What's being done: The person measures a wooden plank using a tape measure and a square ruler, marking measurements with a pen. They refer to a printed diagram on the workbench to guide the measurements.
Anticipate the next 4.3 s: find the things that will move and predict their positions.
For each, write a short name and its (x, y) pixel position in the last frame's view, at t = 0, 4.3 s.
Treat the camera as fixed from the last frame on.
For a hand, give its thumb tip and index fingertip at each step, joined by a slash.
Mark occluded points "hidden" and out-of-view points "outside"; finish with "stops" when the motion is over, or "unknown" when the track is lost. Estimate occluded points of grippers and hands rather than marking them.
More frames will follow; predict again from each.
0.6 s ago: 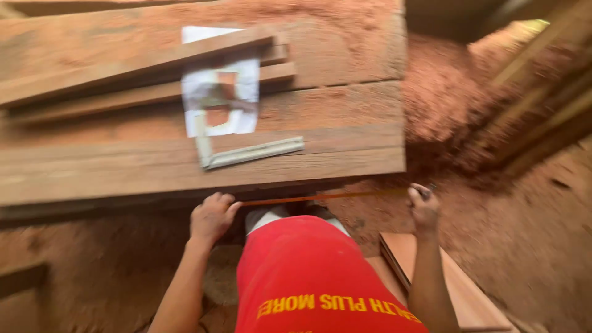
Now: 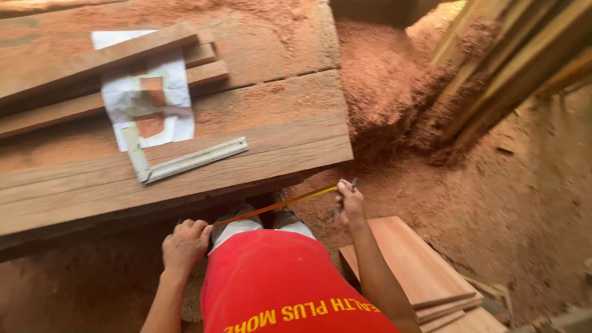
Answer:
yellow tape measure: (273, 206) (244, 189)
pen: (352, 186) (303, 179)
right hand: (341, 183)/(341, 180) (300, 173)/(297, 184)

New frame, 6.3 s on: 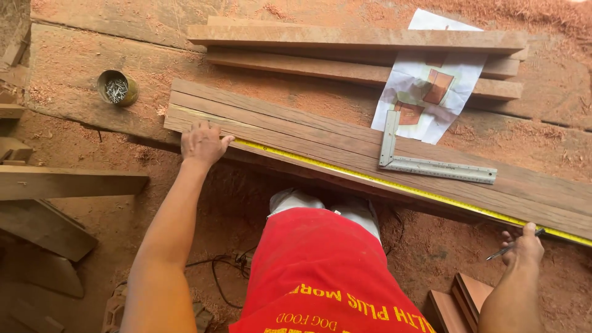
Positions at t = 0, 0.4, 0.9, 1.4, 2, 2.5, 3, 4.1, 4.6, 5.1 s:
yellow tape measure: (393, 185) (397, 186) (397, 186) (396, 193) (354, 176) (312, 165) (291, 157) (288, 162) (259, 148) (248, 149)
pen: (511, 246) (513, 245) (511, 244) (495, 256) (300, 183) (299, 182) (302, 179) (295, 182) (210, 158) (190, 151)
left hand: (233, 139)/(215, 133) (235, 143)/(220, 137) (233, 142)/(225, 139) (232, 147)/(224, 144) (233, 143)/(224, 136) (189, 134)/(185, 132) (167, 123)/(165, 120) (165, 128)/(168, 125) (165, 131)/(168, 129) (166, 133)/(169, 132)
right hand: (534, 221)/(522, 223) (535, 220)/(525, 226) (533, 217)/(524, 223) (537, 235)/(515, 237) (286, 177)/(287, 156) (287, 179)/(287, 153) (289, 178)/(290, 152) (279, 174)/(285, 153) (213, 146)/(224, 142) (182, 144)/(185, 142)

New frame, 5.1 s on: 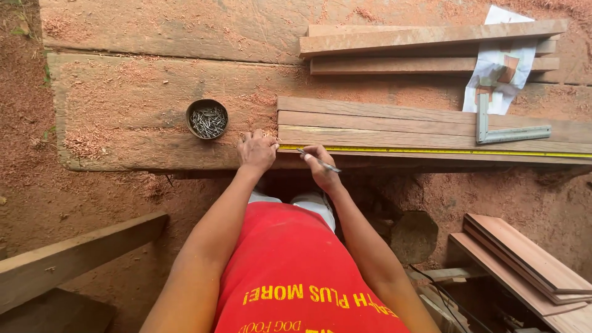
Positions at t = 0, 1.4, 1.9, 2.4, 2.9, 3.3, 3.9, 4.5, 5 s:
pen: (319, 161) (312, 162) (312, 162) (307, 165) (336, 188) (329, 166) (326, 163) stops
right hand: (307, 155)/(305, 152) (296, 154)/(299, 153) (296, 154)/(299, 153) (295, 154)/(298, 151) (320, 182)/(324, 178) (314, 156)/(315, 154) (309, 154)/(310, 152) stops

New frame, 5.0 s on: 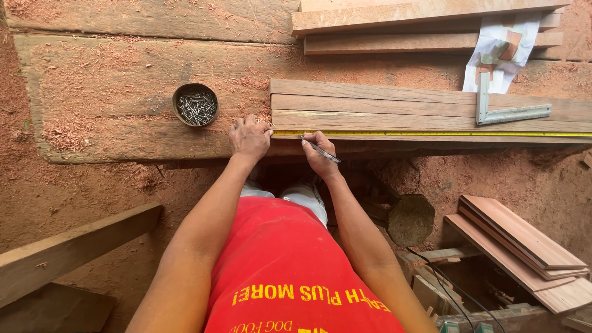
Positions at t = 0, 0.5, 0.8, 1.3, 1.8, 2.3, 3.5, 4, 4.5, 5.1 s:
pen: (319, 150) (324, 158) (319, 162) (319, 160) (333, 173) (333, 177) (324, 161) (315, 151) (316, 151) (320, 156)
right hand: (303, 140)/(305, 138) (308, 147)/(309, 146) (301, 152)/(303, 151) (302, 150)/(304, 148) (316, 162)/(317, 161) (315, 166)/(316, 166) (307, 151)/(308, 149) (298, 143)/(299, 140) (300, 144)/(301, 141) (303, 147)/(303, 145)

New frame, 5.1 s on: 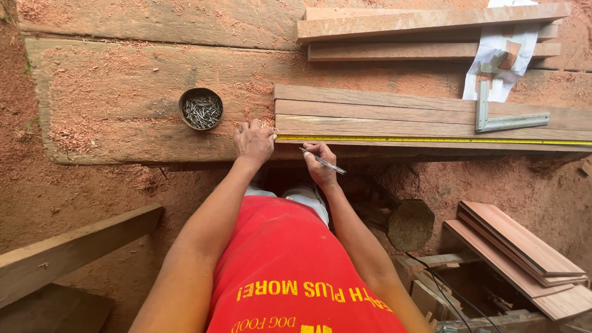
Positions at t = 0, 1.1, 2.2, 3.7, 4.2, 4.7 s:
pen: (323, 161) (315, 155) (324, 166) (328, 147) stops
right hand: (306, 151)/(307, 149) (299, 144)/(300, 141) (306, 158)/(308, 156) (321, 138)/(325, 124) stops

